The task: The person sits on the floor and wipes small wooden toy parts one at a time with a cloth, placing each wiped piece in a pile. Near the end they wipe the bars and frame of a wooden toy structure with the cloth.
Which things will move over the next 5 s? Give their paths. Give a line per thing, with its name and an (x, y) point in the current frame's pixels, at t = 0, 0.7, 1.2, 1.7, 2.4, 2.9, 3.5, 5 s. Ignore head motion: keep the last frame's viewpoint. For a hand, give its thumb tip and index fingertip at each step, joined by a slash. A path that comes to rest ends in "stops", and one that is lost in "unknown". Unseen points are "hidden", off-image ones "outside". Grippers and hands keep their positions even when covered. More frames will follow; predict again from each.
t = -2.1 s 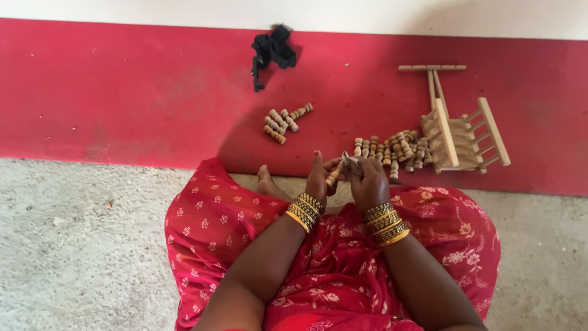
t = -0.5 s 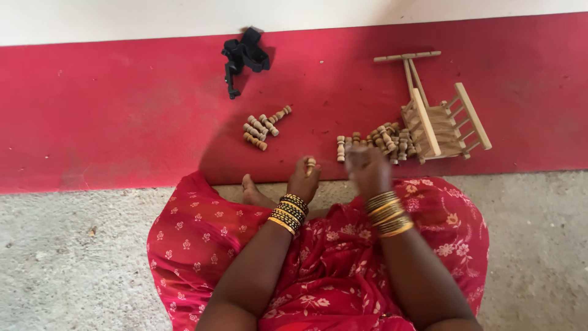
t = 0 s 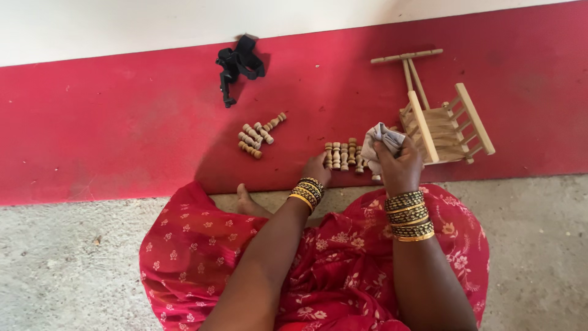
grey wiping cloth: (379, 142) (373, 144) (346, 157) (336, 177) (320, 185) (344, 179) (328, 211) (355, 168)
turned wooden spindle: (249, 149) (252, 151) (301, 178) (306, 184) (308, 184) (317, 193) (309, 196) (301, 173)
left hand: (331, 166)/(326, 147) (268, 158)/(236, 139) (291, 174)/(304, 181) (297, 183)/(312, 184) (304, 182)/(319, 179) (321, 204)/(326, 171) (337, 215)/(303, 161) (317, 186)/(290, 152)
right hand: (378, 141)/(382, 135) (372, 143)/(374, 137) (344, 155)/(343, 153) (336, 172)/(337, 169) (321, 180)/(326, 174) (338, 177)/(345, 175) (334, 205)/(327, 198) (350, 174)/(350, 169)

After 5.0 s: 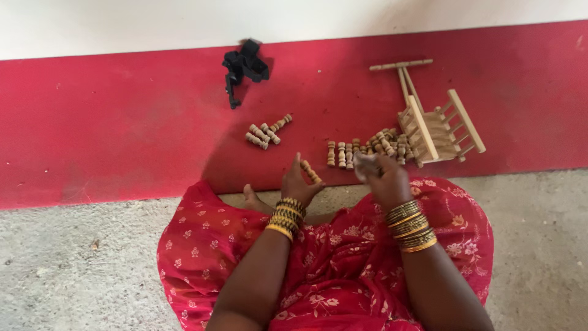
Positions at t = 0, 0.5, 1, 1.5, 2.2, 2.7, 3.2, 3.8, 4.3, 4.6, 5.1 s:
grey wiping cloth: (365, 165) (366, 168) (359, 173) (355, 170) (325, 192) (315, 199) (336, 184) (336, 189) (336, 207) (330, 198) (323, 197)
turned wooden spindle: (311, 171) (327, 158) stops
turned wooden spindle: (280, 123) (280, 123) (280, 123) (301, 126) (317, 182) (316, 186) (319, 195) (330, 194) (319, 189) stops
left hand: (324, 185)/(298, 152) (313, 168)/(311, 141) (287, 146)/(262, 121) (301, 135)/(294, 133) (303, 171)/(319, 169) (293, 171)/(323, 173) (297, 172)/(327, 176) (346, 210)/(328, 177) (328, 192)/(321, 177) (287, 175)/(325, 176) (286, 179)/(328, 179)
right hand: (360, 170)/(360, 166) (365, 170)/(366, 164) (357, 176)/(360, 172) (354, 173)/(356, 168) (323, 197)/(320, 187) (324, 194)/(320, 190) (331, 188)/(328, 195) (336, 189)/(336, 193) (333, 203)/(336, 202) (330, 195)/(328, 191) (323, 198)/(321, 193)

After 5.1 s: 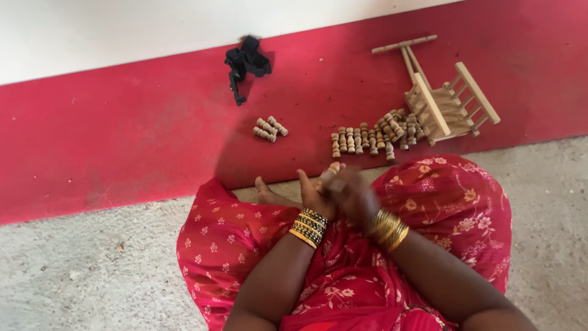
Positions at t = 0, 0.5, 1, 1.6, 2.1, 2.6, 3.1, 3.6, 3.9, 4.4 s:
grey wiping cloth: (334, 184) (325, 187) (365, 151) (359, 154) (358, 154) (343, 161) (344, 160) (346, 159) (352, 163) (340, 176)
turned wooden spindle: (328, 176) (329, 171) (319, 153) (328, 145) stops
turned wooden spindle: (277, 126) (277, 126) (277, 126) (277, 126) (297, 120) (311, 141) (330, 168) (333, 172) (351, 185) (335, 180)
left hand: (296, 170)/(339, 166) (297, 168)/(339, 169) (312, 142)/(313, 139) (299, 140)/(275, 119) (311, 132)/(288, 114) (324, 154)/(341, 156) (318, 162)/(329, 167) (342, 175)/(321, 152) (354, 189)/(338, 151) (352, 186)/(326, 148)
right hand: (335, 185)/(333, 180) (328, 178)/(328, 176) (365, 150)/(369, 143) (358, 154)/(362, 147) (357, 153)/(360, 147) (343, 156)/(344, 149) (346, 157)/(343, 155) (349, 163)/(348, 155) (351, 164)/(345, 160) (348, 173)/(339, 173)

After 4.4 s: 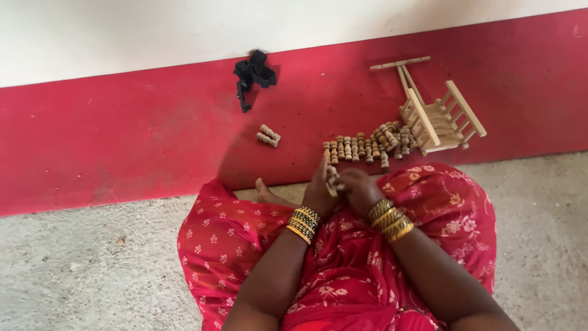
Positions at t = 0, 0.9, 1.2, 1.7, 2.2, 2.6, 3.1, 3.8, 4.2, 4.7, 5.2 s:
grey wiping cloth: (337, 182) (347, 184) (348, 182) (343, 184) (342, 187) (351, 162) (336, 175) (338, 189) (342, 177) (346, 176) (341, 182)
turned wooden spindle: (331, 181) (314, 163) (313, 156) (320, 153) stops
turned wooden spindle: (266, 140) (266, 140) (266, 140) (266, 140) (296, 140) (322, 140) (326, 167) (328, 173) (333, 184) (340, 181) (333, 171)
left hand: (348, 191)/(325, 155) (325, 178)/(306, 150) (322, 171)/(306, 145) (292, 146)/(276, 130) (285, 147)/(257, 130) (325, 150)/(320, 136) (336, 182)/(330, 164) (346, 192)/(326, 162) (343, 191)/(330, 161) (343, 186)/(335, 164) (347, 186)/(332, 166)
right hand: (344, 180)/(336, 179) (350, 187)/(345, 185) (352, 185)/(350, 182) (349, 185)/(344, 182) (345, 187)/(342, 184) (349, 163)/(348, 159) (335, 175)/(333, 170) (342, 184)/(333, 184) (336, 180)/(336, 173) (341, 179)/(337, 173) (340, 183)/(336, 176)

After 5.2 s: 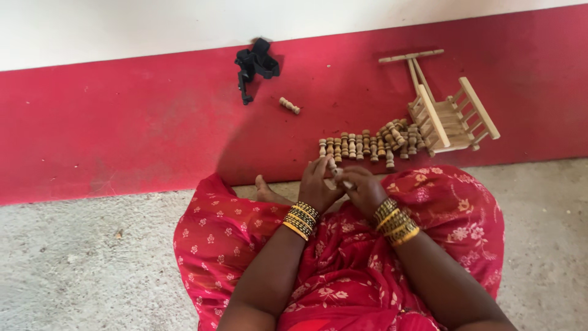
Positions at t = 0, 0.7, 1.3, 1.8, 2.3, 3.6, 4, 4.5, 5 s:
grey wiping cloth: (344, 181) (356, 172) (352, 177) (383, 153) (373, 152) (338, 169) (349, 164) (345, 174) (342, 181)
turned wooden spindle: (335, 171) (341, 170) (336, 168) (329, 157) (348, 143) stops
turned wooden spindle: (289, 106) (289, 106) (289, 106) (289, 106) (289, 106) (325, 166) (337, 173) (340, 183) (335, 169)
left hand: (350, 186)/(335, 164) (344, 179)/(344, 159) (346, 184)/(341, 159) (341, 175)/(320, 144) (348, 151)/(326, 124) (325, 170)/(331, 168) (335, 182)/(336, 163) (348, 193)/(325, 146) (350, 195)/(323, 144)
right hand: (343, 182)/(338, 175) (352, 165)/(348, 162) (348, 171)/(345, 169) (386, 144)/(383, 140) (376, 144)/(373, 140) (341, 161)/(339, 155) (341, 163)/(339, 161) (341, 170)/(338, 169) (345, 174)/(340, 173)

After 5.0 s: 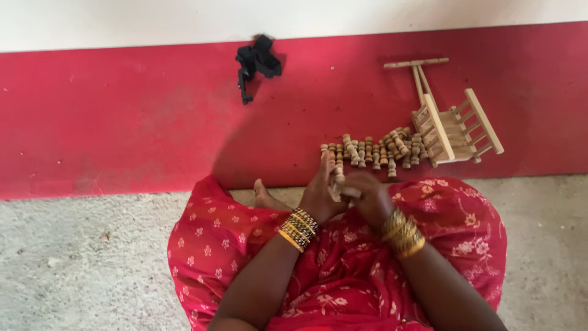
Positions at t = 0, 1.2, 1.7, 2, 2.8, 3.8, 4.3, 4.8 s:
grey wiping cloth: (344, 190) (353, 183) (363, 178) (381, 134) hidden (332, 172) (365, 159) (409, 181)
turned wooden spindle: (338, 178) (343, 38) (343, 38) (343, 38) (338, 37) (310, 142) (335, 169) (311, 163)
left hand: (351, 205)/(327, 151) (327, 180)/(322, 151) (327, 163)/(323, 151) (326, 153)/(324, 145) (337, 184)/(333, 183) (316, 151)/(322, 150) (332, 153)/(342, 154) (329, 173)/(311, 162)
right hand: (347, 183)/(342, 182) (352, 189)/(352, 185) (364, 177)/(363, 172) (379, 128)/(383, 125) (349, 53)/(349, 39) (323, 158)/(322, 156) (370, 137)/(373, 131) (394, 171)/(412, 148)

